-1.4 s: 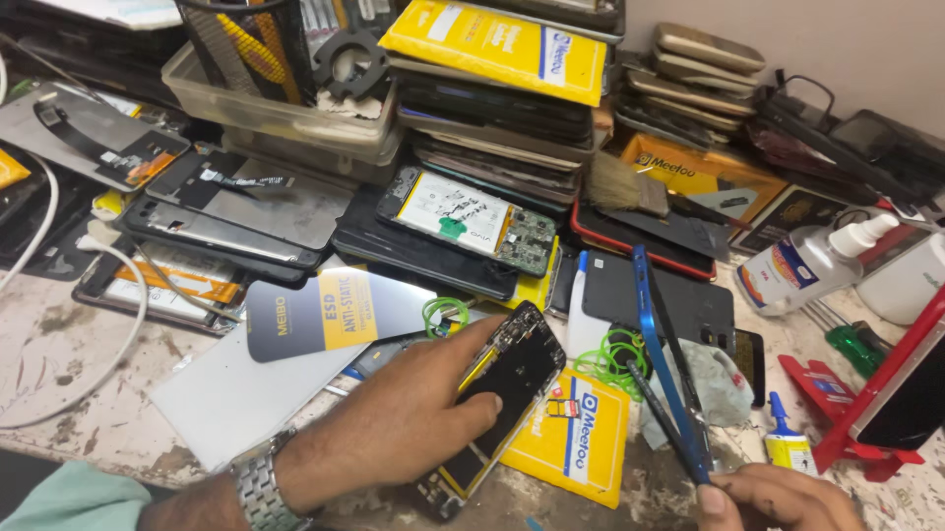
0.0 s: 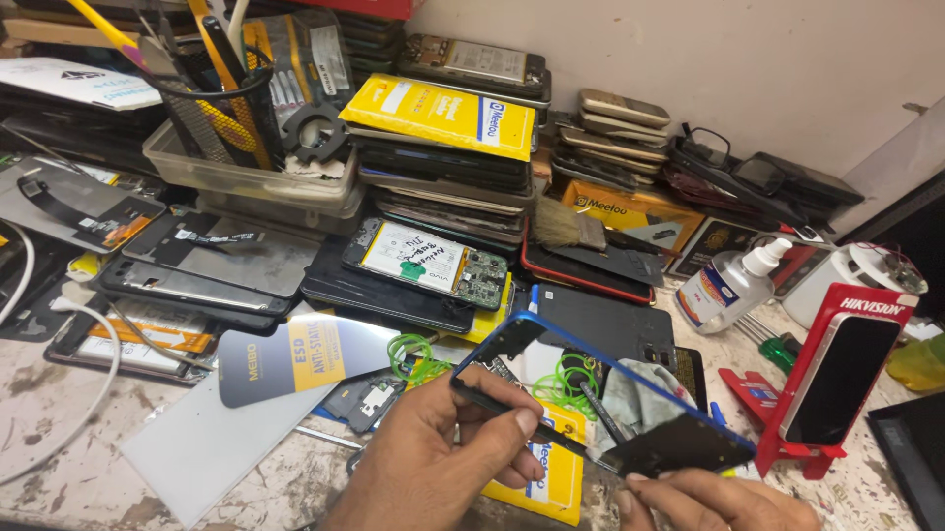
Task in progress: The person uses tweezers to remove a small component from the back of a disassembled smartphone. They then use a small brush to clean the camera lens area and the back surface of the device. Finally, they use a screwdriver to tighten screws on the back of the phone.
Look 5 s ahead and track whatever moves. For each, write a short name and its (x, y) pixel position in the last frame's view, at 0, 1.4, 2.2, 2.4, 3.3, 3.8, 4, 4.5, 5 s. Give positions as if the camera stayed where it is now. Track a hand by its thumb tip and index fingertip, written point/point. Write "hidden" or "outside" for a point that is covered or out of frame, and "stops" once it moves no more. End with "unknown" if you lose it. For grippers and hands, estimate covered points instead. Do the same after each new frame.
blue phone mid-frame: (598, 395) (598, 395) (613, 391) (623, 402) (593, 468) outside outside outside outside
left hand: (520, 421)/(532, 410) (527, 423)/(532, 428) (535, 392)/(536, 401) (550, 391)/(552, 402) (534, 461)/(537, 449) outside outside outside outside
right hand: (630, 483)/(648, 480) (592, 459)/(605, 454) (671, 462)/(691, 427) (739, 443)/(735, 405) (707, 480)/(704, 442) outside/(614, 506) outside/(619, 529) outside outside

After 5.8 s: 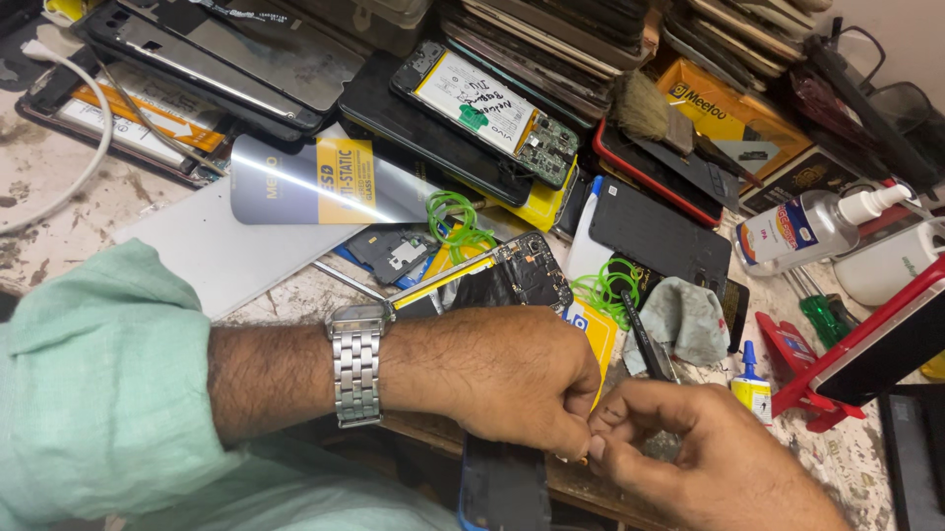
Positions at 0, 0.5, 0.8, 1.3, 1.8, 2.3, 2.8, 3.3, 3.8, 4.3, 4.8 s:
blue phone mid-frame: (554, 494) (558, 490) (559, 492) (554, 489) (550, 493) (539, 473) (533, 426) (582, 425) (599, 406) (599, 415) (599, 417)
black tweezers: (644, 342) (644, 342) (644, 342) (644, 342) (644, 342) (644, 342) (644, 342) (684, 409) (672, 439) (662, 463) (658, 457)
left hand: (583, 456)/(545, 431) (586, 455)/(550, 425) (582, 456)/(542, 428) (576, 453)/(546, 428) (582, 449)/(546, 416) (576, 433)/(542, 406) (528, 379)/(504, 371) (560, 384)/(547, 385) (574, 387)/(556, 385) (578, 391)/(563, 390) (582, 390)/(561, 391)
right hand: (605, 458)/(599, 453) (602, 452)/(595, 441) (609, 461)/(598, 451) (600, 456)/(590, 440) (605, 456)/(593, 434) (590, 434)/(579, 409) (710, 413)/(710, 396) (685, 437)/(692, 414) (704, 457)/(681, 437) (667, 482)/(645, 451) (658, 481)/(659, 458)

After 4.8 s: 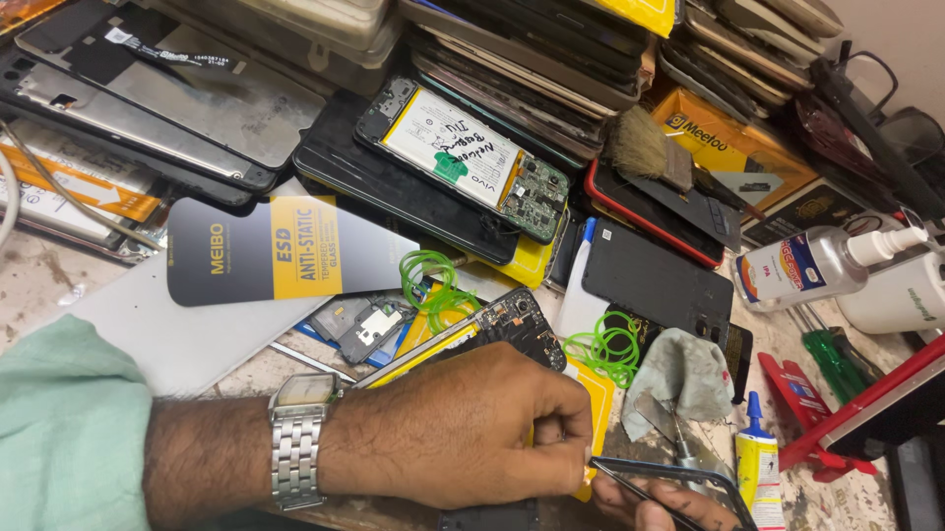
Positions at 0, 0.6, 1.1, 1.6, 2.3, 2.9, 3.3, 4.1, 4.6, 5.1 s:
blue phone mid-frame: (598, 501) (599, 505) (595, 503) (592, 505) (591, 505) (585, 516) (576, 513) (579, 499) stops
black tweezers: (657, 503) (656, 503) (644, 502) (642, 502) (641, 500) (618, 518) (615, 517) (608, 513) stops
left hand: (579, 472)/(555, 466) (571, 485)/(556, 471) (573, 489)/(555, 467) (585, 499)/(557, 473) (577, 494)/(551, 474) (549, 484)/(532, 467) (545, 481)/(523, 467) (542, 459)/(526, 462) stops
right hand: (655, 510)/(656, 486) (655, 507)/(640, 479) (668, 495)/(626, 473) (657, 488)/(603, 487) (650, 509)/(626, 469) (592, 506)/(603, 496) (586, 509)/(597, 498) (574, 501)/(592, 485) stops

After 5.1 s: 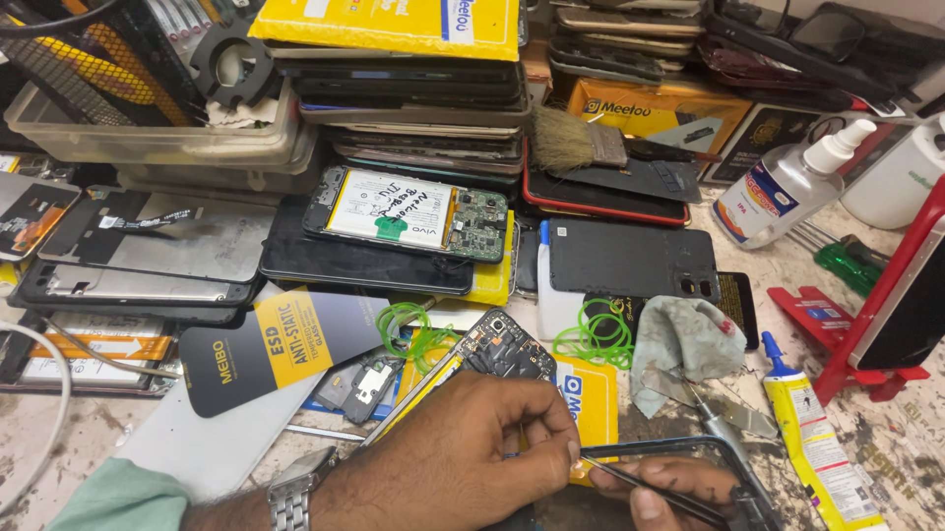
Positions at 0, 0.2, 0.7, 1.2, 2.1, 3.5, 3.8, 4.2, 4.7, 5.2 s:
blue phone mid-frame: (608, 494) (611, 494) (609, 500) (604, 501) (600, 488) (568, 501) (577, 496) (576, 496) (587, 423) (583, 406)
black tweezers: (660, 491) (657, 493) (653, 496) (649, 498) (664, 497) (681, 463) (709, 436) (698, 445) (758, 395) (722, 437)
left hand: (562, 464)/(557, 464) (561, 462)/(555, 465) (560, 468)/(554, 467) (558, 472)/(546, 473) (564, 453)/(555, 457) (569, 456)/(562, 474) (567, 440)/(562, 459) (568, 438)/(565, 456) (527, 297)/(564, 344) (546, 417)/(551, 285)
right hand: (646, 486)/(658, 472) (640, 485)/(656, 468) (638, 489)/(652, 477) (638, 503)/(650, 486) (673, 507)/(680, 486) (646, 483)/(594, 471) (639, 465)/(635, 451) (640, 465)/(612, 453) (665, 405)/(675, 379) (647, 426)/(666, 413)

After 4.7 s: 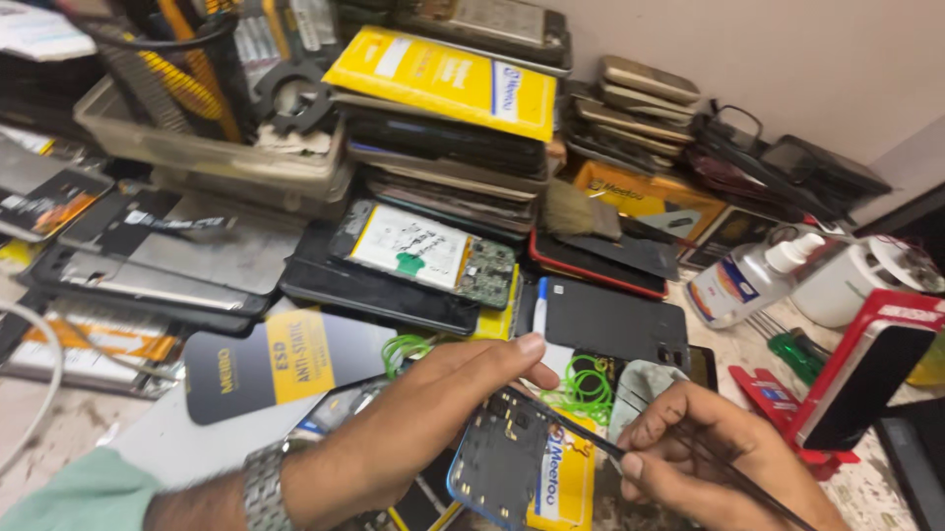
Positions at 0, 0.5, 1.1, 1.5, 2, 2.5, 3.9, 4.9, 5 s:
blue phone mid-frame: (561, 475) (558, 458) (555, 485) (565, 501) (563, 492) (560, 475) (578, 463) (558, 461) (557, 460)
black tweezers: (716, 465) (694, 500) (696, 505) (670, 494) (673, 488) (699, 517) (699, 490) (673, 479) (670, 478)
left hand: (525, 346)/(550, 395) (537, 460)/(546, 337) (549, 522)/(564, 368) outside/(575, 392) outside/(570, 402) (529, 513)/(565, 343) (555, 479)/(556, 393) (546, 461)/(540, 416) (547, 461)/(538, 413)
right hand: (631, 466)/(643, 442) (611, 486)/(630, 475) (602, 486)/(621, 478) (602, 491)/(629, 494) (601, 485)/(625, 488) (639, 480)/(643, 468) (632, 486)/(644, 473) (606, 488)/(622, 467) (601, 483)/(618, 461)

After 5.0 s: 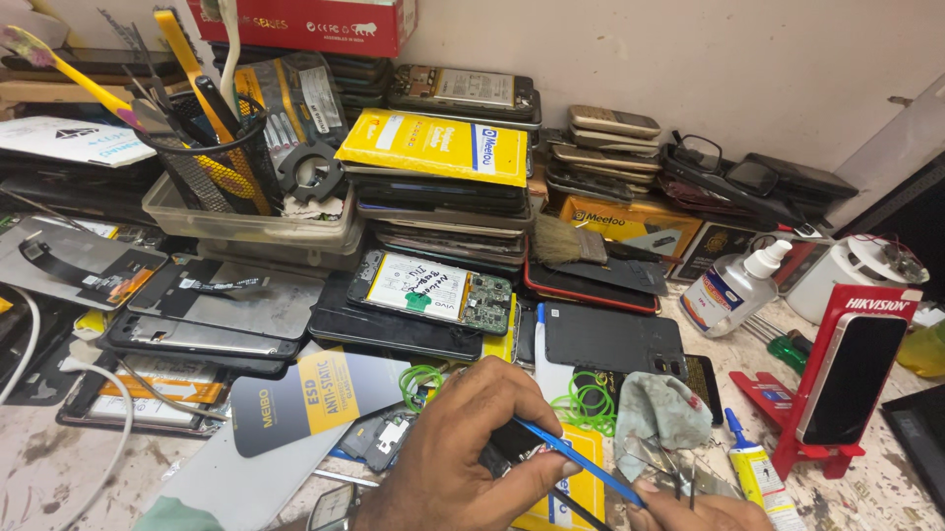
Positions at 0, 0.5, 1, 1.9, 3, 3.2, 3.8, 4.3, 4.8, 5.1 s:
blue phone mid-frame: (576, 479) (572, 479) (588, 484) (574, 499) (575, 448) (571, 449) (568, 504) (538, 505) (627, 479) (630, 474)
disassembled phone body with yellow-edged black battery: (468, 486) (468, 486) (468, 486) (468, 486) (468, 486) (468, 486) (468, 486) (468, 486) (468, 471) (472, 457)
black tweezers: (685, 487) (680, 487) (706, 515) (660, 480) (685, 480) (687, 483) (694, 496) (694, 496) hidden hidden
left hand: (555, 470)/(543, 426) (557, 467)/(540, 424) (520, 449)/(565, 366) outside/(570, 401) (494, 384)/(524, 304) (491, 389)/(533, 312) (489, 452)/(583, 365) (481, 506)/(595, 408) (470, 447)/(445, 394) (482, 503)/(436, 408)
right hand: (629, 506)/(643, 480) (624, 502)/(640, 481) (656, 480)/(657, 487) (612, 487)/(615, 465) (704, 468)/(673, 432) (700, 468)/(656, 419) unknown

